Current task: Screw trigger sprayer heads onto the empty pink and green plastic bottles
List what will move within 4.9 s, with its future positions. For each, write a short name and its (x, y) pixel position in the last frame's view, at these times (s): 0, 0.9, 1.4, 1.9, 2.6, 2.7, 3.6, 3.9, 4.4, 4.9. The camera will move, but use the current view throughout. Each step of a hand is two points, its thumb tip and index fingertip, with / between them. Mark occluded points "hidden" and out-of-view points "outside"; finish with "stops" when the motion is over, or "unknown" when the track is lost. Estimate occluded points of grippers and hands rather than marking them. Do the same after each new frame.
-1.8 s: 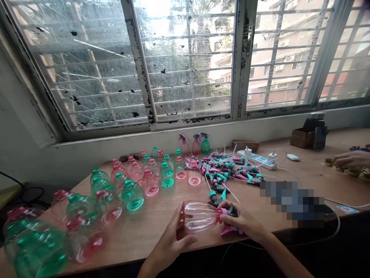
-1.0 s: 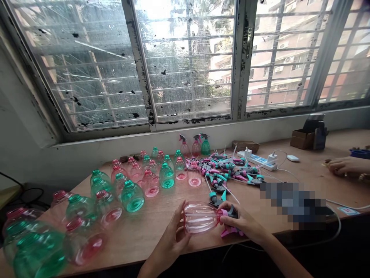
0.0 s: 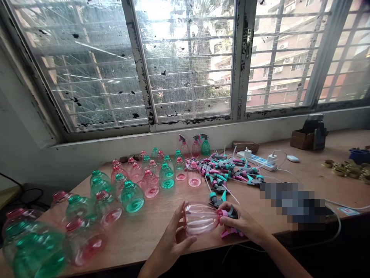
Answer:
left hand: (194, 235)/(186, 202) (195, 239)/(184, 201) (197, 243)/(185, 202) (196, 239)/(185, 202) (195, 238)/(184, 201) (195, 236)/(186, 202) (195, 237)/(184, 201) (192, 233)/(183, 202) (192, 234)/(184, 203) (191, 236)/(184, 204)

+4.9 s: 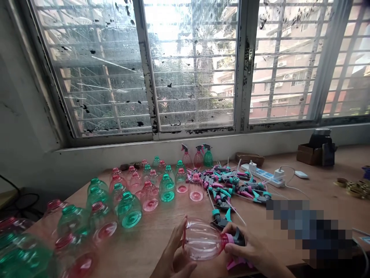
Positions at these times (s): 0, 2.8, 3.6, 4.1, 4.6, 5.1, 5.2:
left hand: (192, 262)/(185, 222) (189, 262)/(187, 221) (197, 265)/(186, 219) (198, 265)/(185, 218) stops

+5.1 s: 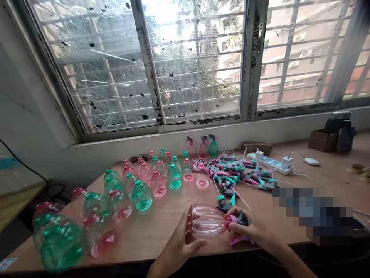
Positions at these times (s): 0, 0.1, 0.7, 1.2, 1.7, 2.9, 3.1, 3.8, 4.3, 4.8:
left hand: (205, 242)/(192, 202) (205, 242)/(191, 202) (203, 242)/(191, 203) (204, 240)/(192, 202) (203, 239)/(191, 202) (202, 237)/(190, 202) (203, 238)/(192, 203) (200, 236)/(191, 203) (202, 238)/(191, 202) (202, 238)/(192, 203)

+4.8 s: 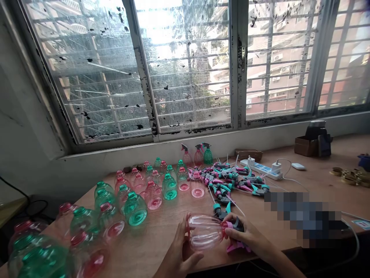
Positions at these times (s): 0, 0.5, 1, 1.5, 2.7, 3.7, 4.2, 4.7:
pink and grey trigger sprayer head: (235, 232) (235, 231) (235, 230) (235, 231) (235, 232) (236, 232) (236, 233) (236, 242)
left hand: (199, 252)/(189, 215) (198, 257)/(186, 216) (199, 257)/(186, 216) (199, 254)/(188, 216) (201, 257)/(188, 216) (199, 255)/(189, 214) (200, 255)/(190, 214) (196, 259)/(189, 216)
right hand: (225, 230)/(225, 228) (225, 230)/(225, 227) (224, 229)/(225, 227) (224, 232)/(225, 228) (224, 231)/(225, 228) (225, 230)/(225, 227) (224, 229)/(225, 230) (224, 232)/(226, 239)

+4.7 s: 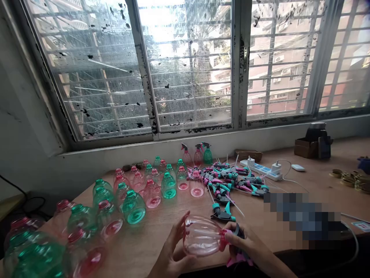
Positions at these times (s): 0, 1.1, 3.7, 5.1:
pink plastic bottle: (202, 236) (198, 230) (191, 227) (193, 228)
pink and grey trigger sprayer head: (235, 242) (232, 237) (223, 228) (222, 232)
left hand: (195, 258)/(188, 215) (192, 242)/(184, 211) (185, 247)/(176, 215) (187, 247)/(175, 213)
right hand: (224, 231)/(225, 239) (220, 235)/(221, 230) (212, 232)/(212, 232) (212, 229)/(214, 229)

